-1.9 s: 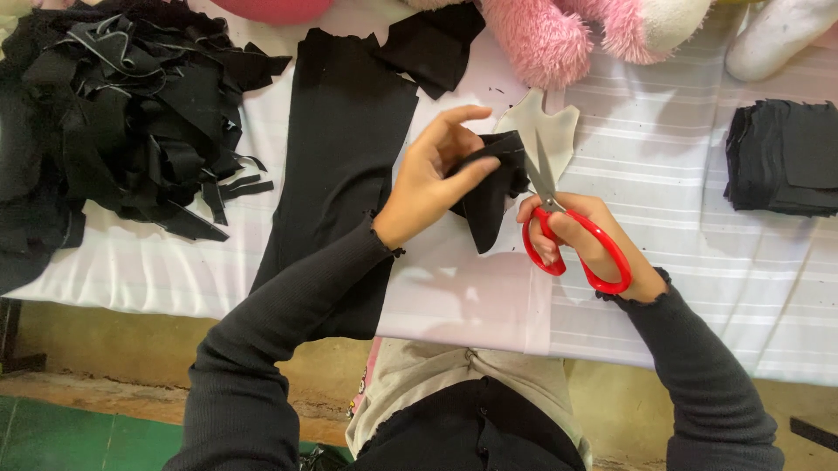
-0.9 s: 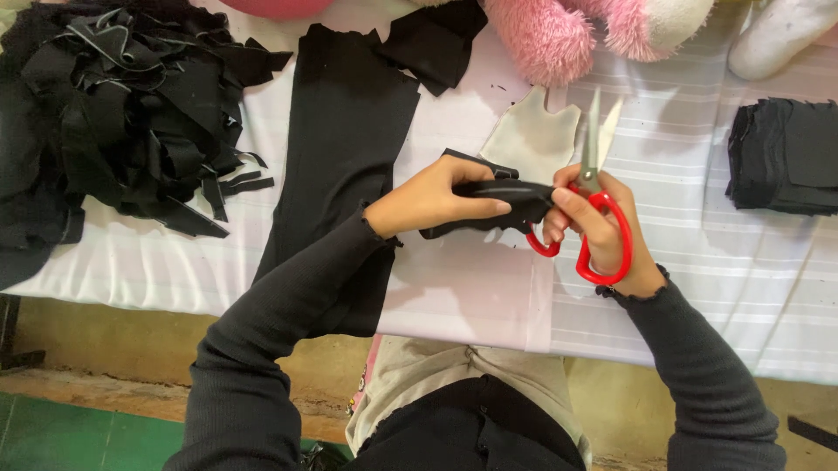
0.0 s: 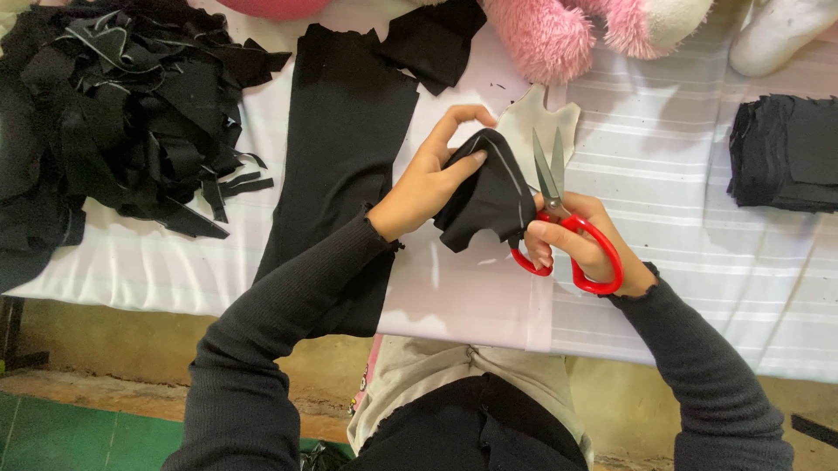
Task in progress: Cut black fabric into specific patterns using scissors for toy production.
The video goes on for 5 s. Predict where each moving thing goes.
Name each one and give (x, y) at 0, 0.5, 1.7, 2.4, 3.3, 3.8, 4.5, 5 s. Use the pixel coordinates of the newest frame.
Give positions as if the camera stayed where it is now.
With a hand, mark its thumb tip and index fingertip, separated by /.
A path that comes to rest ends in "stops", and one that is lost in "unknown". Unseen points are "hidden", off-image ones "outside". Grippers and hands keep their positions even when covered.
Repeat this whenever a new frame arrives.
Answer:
red-handled scissors: (555, 209) (558, 203) (537, 223) stops
small chalk-marked black fabric piece: (488, 191) (493, 184) (460, 146) (467, 151) (468, 148) (478, 157) stops
left hand: (478, 155)/(490, 123) (517, 212)/(516, 139) (489, 145)/(481, 86) (501, 164)/(496, 97) (497, 162)/(488, 84) (505, 184)/(502, 103) (510, 191)/(506, 105) (513, 191)/(507, 105)
right hand: (536, 227)/(521, 224) (532, 219)/(520, 211) (523, 236)/(495, 234) (523, 231)/(498, 234) (534, 220)/(515, 235) (536, 236)/(500, 235) (528, 227)/(508, 239) (531, 235)/(502, 235)

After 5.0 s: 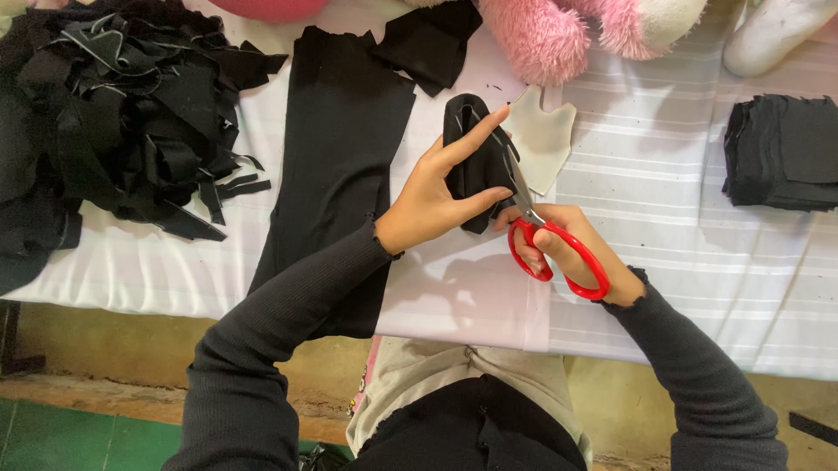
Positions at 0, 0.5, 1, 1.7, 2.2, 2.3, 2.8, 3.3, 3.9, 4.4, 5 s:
left hand: (510, 191)/(503, 105) (512, 193)/(504, 109) (509, 193)/(505, 112) (499, 168)/(494, 105) (500, 171)/(491, 103) (500, 171)/(490, 102) (501, 172)/(491, 103) (492, 163)/(494, 106) (502, 191)/(509, 112) (503, 190)/(505, 106) (494, 162)/(482, 90)
right hand: (529, 234)/(500, 235) (525, 238)/(502, 237) (522, 225)/(507, 244) (528, 217)/(503, 233) (527, 224)/(508, 242) (527, 224)/(509, 241) (524, 216)/(503, 236) (531, 230)/(495, 242) (526, 225)/(504, 245) (526, 219)/(505, 246) (524, 216)/(531, 261)

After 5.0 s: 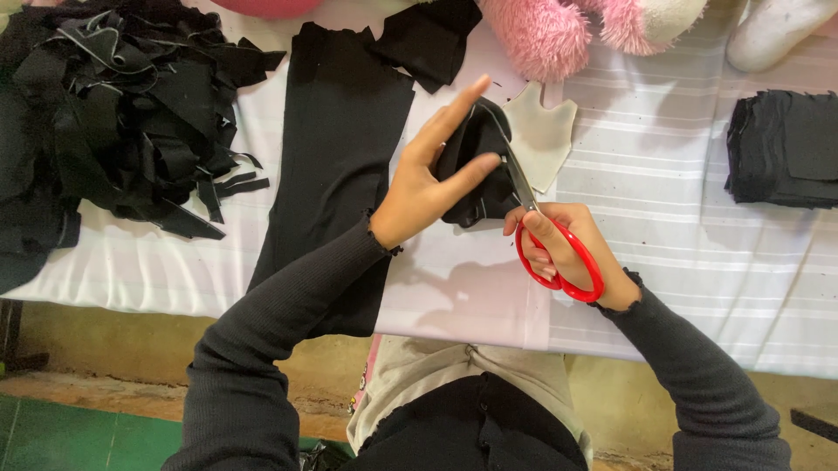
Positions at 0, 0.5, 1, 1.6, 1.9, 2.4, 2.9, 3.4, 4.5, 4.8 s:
small chalk-marked black fabric piece: (475, 160) (464, 164) (465, 156) (472, 161) (464, 149) (477, 173) (476, 166) (475, 179) (477, 164) (481, 168)
left hand: (495, 157)/(482, 84) (437, 118)/(454, 132) (490, 156)/(484, 93) (496, 181)/(495, 93) (497, 168)/(466, 67) (502, 197)/(491, 85) (492, 179)/(485, 85) (503, 183)/(501, 92) (500, 179)/(498, 103) (506, 189)/(504, 109)
right hand: (525, 212)/(532, 257) (526, 210)/(533, 257) (530, 225)/(514, 255) (526, 227)/(538, 265) (518, 235)/(495, 250) (529, 226)/(542, 267) (524, 225)/(512, 254) (521, 235)/(500, 241) (524, 228)/(500, 237) (520, 222)/(496, 236)

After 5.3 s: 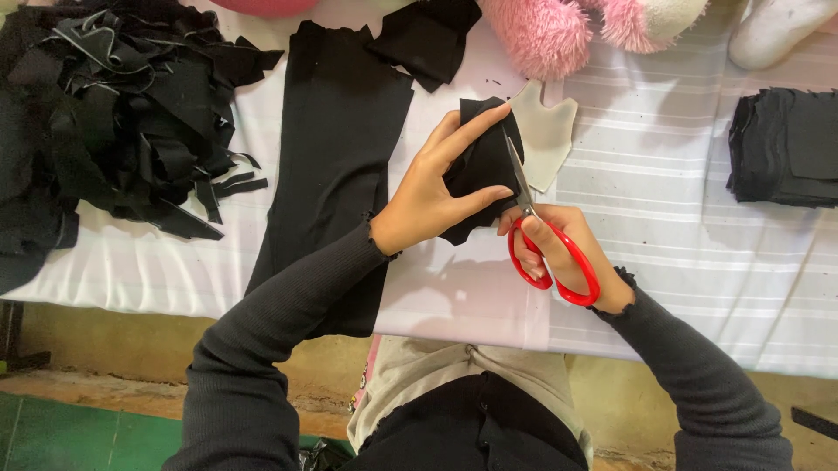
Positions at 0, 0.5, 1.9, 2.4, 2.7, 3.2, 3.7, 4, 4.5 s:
red-handled scissors: (530, 215) (530, 214) (538, 214) (555, 206) (529, 216) (528, 221) (524, 221) stops
small chalk-marked black fabric piece: (482, 166) (481, 167) (496, 182) (493, 150) (472, 155) (465, 155) (465, 139) (473, 151) (464, 146)
left hand: (508, 189)/(503, 106) (508, 189)/(503, 104) (521, 213)/(515, 114) (484, 151)/(469, 81) (457, 132)/(479, 111) (479, 147)/(490, 115) (474, 141)/(478, 83) (480, 161)/(492, 95) (481, 153)/(486, 87)
right hand: (525, 214)/(501, 237) (525, 212)/(505, 236) (534, 209)/(526, 251) (551, 191)/(522, 221) (534, 221)/(493, 235) (534, 226)/(497, 242) (523, 224)/(496, 240) (522, 226)/(494, 242) (519, 232)/(493, 243)

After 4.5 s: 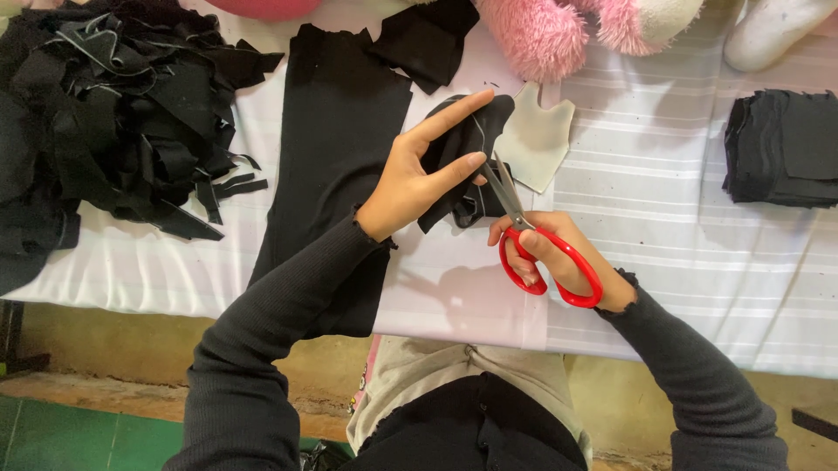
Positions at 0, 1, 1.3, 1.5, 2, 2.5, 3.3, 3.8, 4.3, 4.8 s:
small chalk-marked black fabric piece: (463, 148) (473, 161) (473, 162) (472, 160) (470, 160) (470, 157) (485, 179) (475, 173) stops
left hand: (480, 154)/(485, 90) (488, 176)/(504, 115) (488, 175)/(502, 112) (487, 173)/(502, 108) (489, 173)/(501, 107) (485, 171)/(497, 102) (506, 211)/(520, 128) (495, 178)/(505, 117) stops

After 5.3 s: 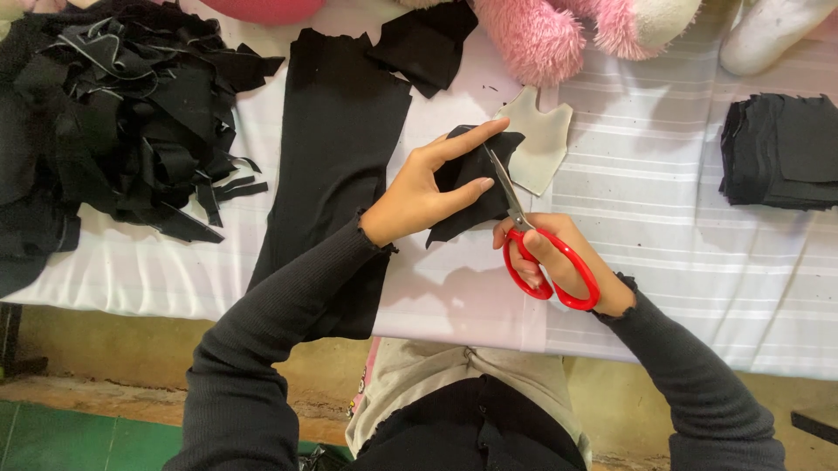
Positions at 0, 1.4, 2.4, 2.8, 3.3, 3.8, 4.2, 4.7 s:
small chalk-marked black fabric piece: (471, 174) (478, 175) (482, 178) (481, 178) (483, 178) (483, 177) (480, 177) (484, 190)
left hand: (491, 181)/(502, 117) (488, 160)/(501, 129) (500, 188)/(508, 118) (498, 186)/(507, 118) (498, 188)/(507, 119) (500, 188)/(503, 114) (502, 188)/(502, 112) (509, 203)/(513, 121)
right hand: (523, 230)/(501, 251) (517, 223)/(508, 248) (519, 220)/(511, 250) (523, 225)/(509, 257) (521, 220)/(517, 260) (521, 214)/(516, 256) (521, 211)/(517, 254) (536, 221)/(510, 251)

